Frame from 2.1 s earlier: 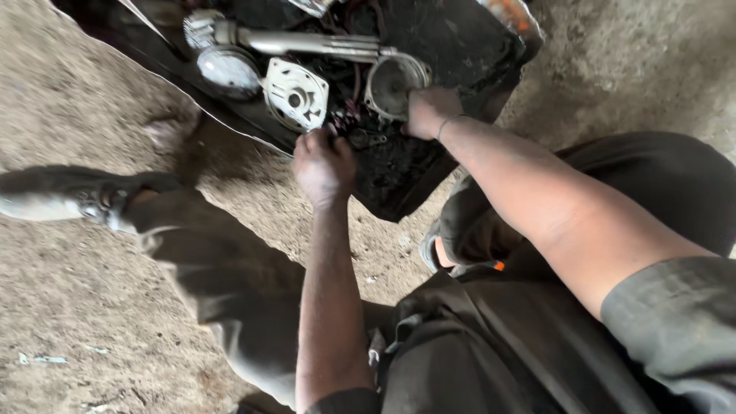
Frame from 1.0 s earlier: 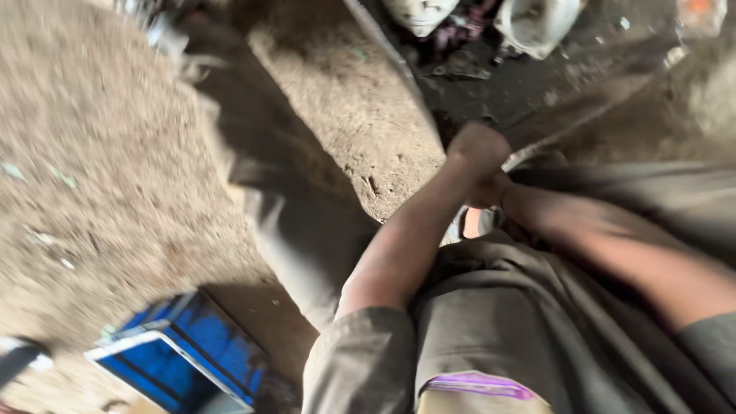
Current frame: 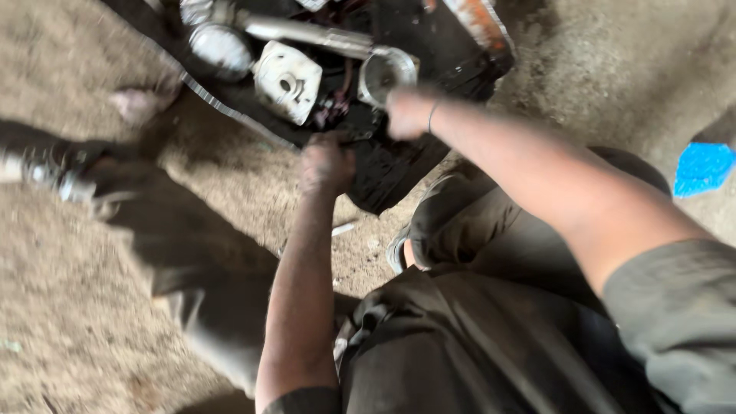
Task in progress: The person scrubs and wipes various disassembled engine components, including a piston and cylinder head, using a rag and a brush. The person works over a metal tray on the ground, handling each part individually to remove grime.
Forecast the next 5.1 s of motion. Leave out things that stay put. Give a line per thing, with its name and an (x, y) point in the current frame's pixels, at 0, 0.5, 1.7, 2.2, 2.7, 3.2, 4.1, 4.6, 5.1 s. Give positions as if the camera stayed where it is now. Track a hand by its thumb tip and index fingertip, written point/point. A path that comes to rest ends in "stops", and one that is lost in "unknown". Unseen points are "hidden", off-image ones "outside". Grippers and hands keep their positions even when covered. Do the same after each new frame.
round metal cover with four bolt holes: (388, 78) (388, 78) (394, 139) (383, 145) (382, 142) (363, 122) (318, 105) (314, 106) (329, 95)
oily maroon and white rag: (331, 109) (331, 109) (324, 111) (391, 71) (397, 45) (357, 82) (327, 87) (311, 111) (355, 49)
large black metal tray: (328, 52) (292, 28) stops
left hand: (348, 148)/(334, 138) (355, 140)/(338, 117) (373, 154)/(351, 145) (366, 158)/(348, 154) (368, 149)/(354, 145) (357, 143)/(352, 143) (303, 92)/(301, 55) (303, 87)/(322, 69) (268, 81)/(316, 60)
right hand: (405, 127)/(410, 127) (392, 85)/(406, 50) (323, 117)/(329, 119) (417, 51)/(416, 47) (392, 77)/(403, 30) (367, 98)/(368, 97) (335, 101)/(330, 99) (320, 89)/(319, 71) (334, 26)/(336, 36)

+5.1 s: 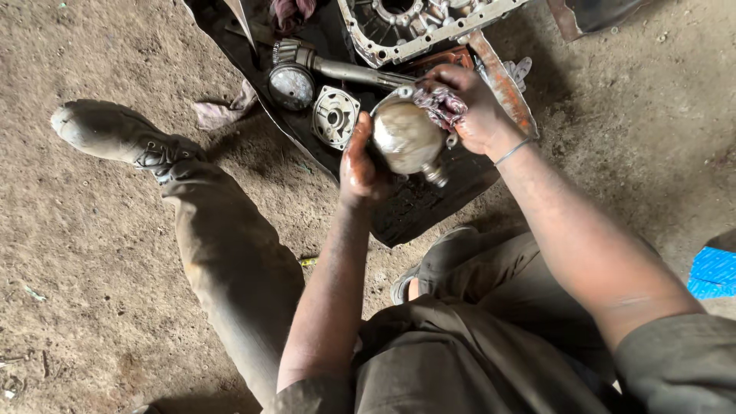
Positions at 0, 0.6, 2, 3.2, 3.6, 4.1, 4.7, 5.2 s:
round metal cover with four bolt holes: (407, 137) (392, 138) (392, 130) (372, 114) (381, 130) (416, 129) (413, 129) (400, 121)
oily maroon and white rag: (440, 106) (391, 114) hidden (375, 119) (376, 124) hidden hidden hidden
left hand: (360, 116)/(397, 107) (391, 133)/(403, 123) (366, 138)/(398, 126) (353, 107)/(379, 104) (393, 145)/(402, 118) (416, 171)/(426, 139) (409, 170)/(417, 146) (403, 158)/(409, 135)
right hand: (420, 84)/(419, 92) (405, 120)/(403, 120) (410, 98)/(408, 114) (380, 118)/(387, 120) (385, 120)/(394, 123) (406, 86)/(414, 92) (403, 75)/(409, 92) (394, 110)/(408, 128)

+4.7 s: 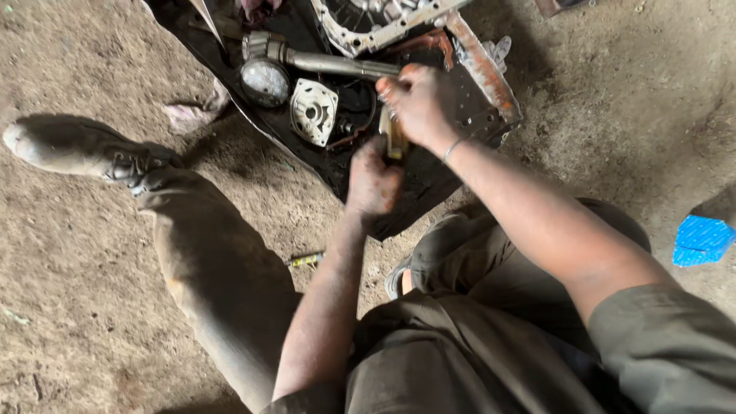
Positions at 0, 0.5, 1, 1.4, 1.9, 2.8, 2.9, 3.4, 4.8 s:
round metal cover with four bolt holes: (393, 130) (381, 122) (395, 124) (388, 137) (396, 145) (389, 141) (386, 139) (383, 125) (361, 140)
oily maroon and white rag: hidden hidden (390, 82) (368, 105) (382, 96) (421, 112) (435, 79) (405, 90) (367, 139)
left hand: (392, 171)/(399, 147) (386, 160)/(391, 136) (401, 169)/(407, 128) (409, 167)/(406, 148) (408, 164)/(409, 141) (405, 172)/(401, 141) (403, 172)/(396, 134) (402, 160)/(400, 132) (317, 126)/(365, 114)
right hand: (380, 77)/(387, 93) (374, 112)/(388, 129) (396, 69)/(401, 90) (379, 113)/(382, 117) (382, 105)/(379, 101) (408, 67)/(414, 62) (441, 30)/(439, 27) (401, 103)/(398, 83) (379, 147)/(360, 127)

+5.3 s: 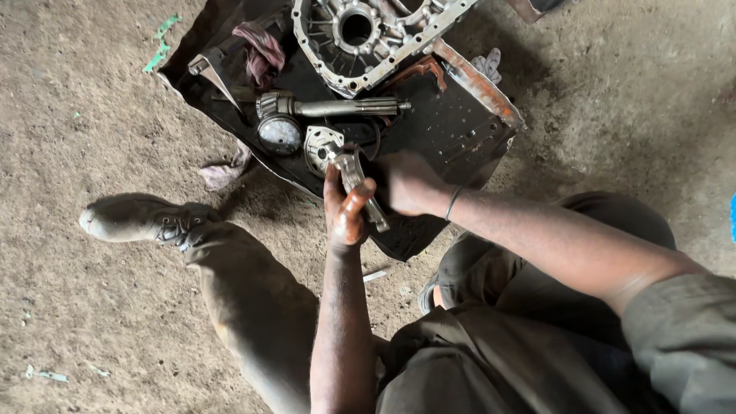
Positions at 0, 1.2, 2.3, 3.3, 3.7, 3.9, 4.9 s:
round metal cover with four bolt holes: (358, 187) (360, 191) (374, 187) (354, 186) (350, 192) (342, 187) (357, 204)
oily maroon and white rag: hidden (370, 189) (421, 120) hidden hidden hidden hidden
left hand: (363, 191)/(350, 156) (340, 171)/(369, 159) (334, 180)/(359, 162) (361, 199)/(353, 172) (334, 177)/(345, 167) (336, 184)/(335, 171) (350, 195)/(330, 177)
right hand: (386, 185)/(380, 182) (375, 201)/(367, 180) (431, 136)/(441, 97) (367, 183)/(362, 176) (373, 198)/(364, 183) (362, 208)/(356, 192) (355, 233)/(356, 233)

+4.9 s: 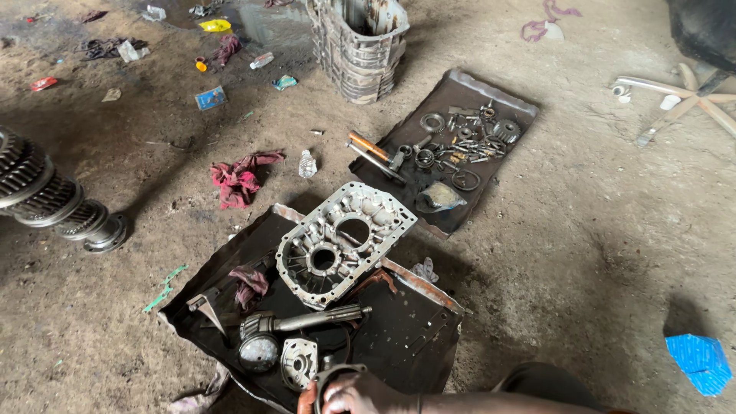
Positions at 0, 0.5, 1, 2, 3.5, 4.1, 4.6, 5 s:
round metal cover with four bolt holes: (338, 389) (345, 384) (326, 355) (336, 360) (344, 358) (323, 358) (337, 357) (336, 358)
oily maroon and white rag: hidden hidden (360, 359) (337, 366) (345, 341) (367, 412) (365, 312) (335, 386)
left hand: (330, 379)/(312, 364) (362, 389)/(328, 366) (296, 358)/(314, 335) (295, 357)/(330, 339) (310, 353)/(335, 332) (344, 372)/(322, 344) (295, 359)/(328, 332) (303, 362)/(331, 341)
right hand: outside (345, 395)/(337, 391) (370, 342)/(360, 331) (340, 380)/(330, 373) (352, 341)/(346, 334) (351, 386)/(342, 390) (359, 289)/(351, 308) (330, 377)/(335, 375)

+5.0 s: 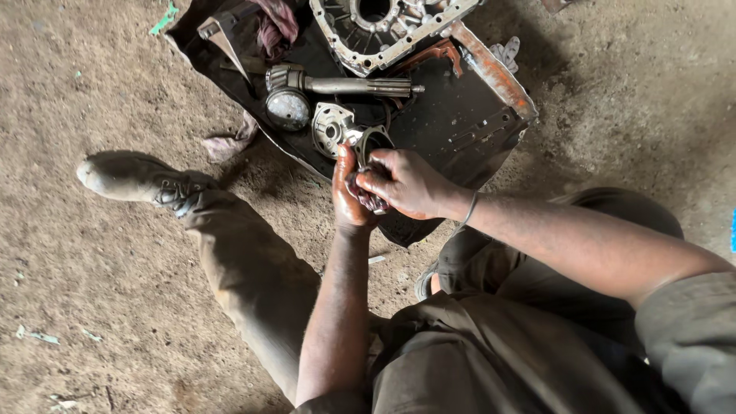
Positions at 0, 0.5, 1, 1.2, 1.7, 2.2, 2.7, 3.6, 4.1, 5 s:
round metal cover with four bolt holes: (371, 164) (369, 170) (385, 178) (399, 162) (391, 151) (392, 158) (407, 156) (409, 167) (402, 172) (400, 160)
oily maroon and white rag: (366, 192) (385, 190) (411, 161) (409, 118) (395, 125) (402, 130) (411, 114) (409, 134) (402, 130) (425, 113)
left hand: (333, 160)/(367, 144) (333, 140)/(352, 134) (358, 156)/(369, 153) (381, 172)/(378, 167) (404, 178)/(396, 159) (408, 180)/(403, 166) (424, 188)/(415, 160) (417, 200)/(419, 180) stops
right hand: (362, 182)/(367, 181) (373, 170)/(375, 178) (392, 141)/(401, 152) (404, 104)/(410, 107) (404, 113)/(399, 112) (392, 115)/(395, 120) (411, 87)/(402, 106) (396, 113)/(396, 115) (397, 122)/(393, 122) (414, 91)/(401, 98)

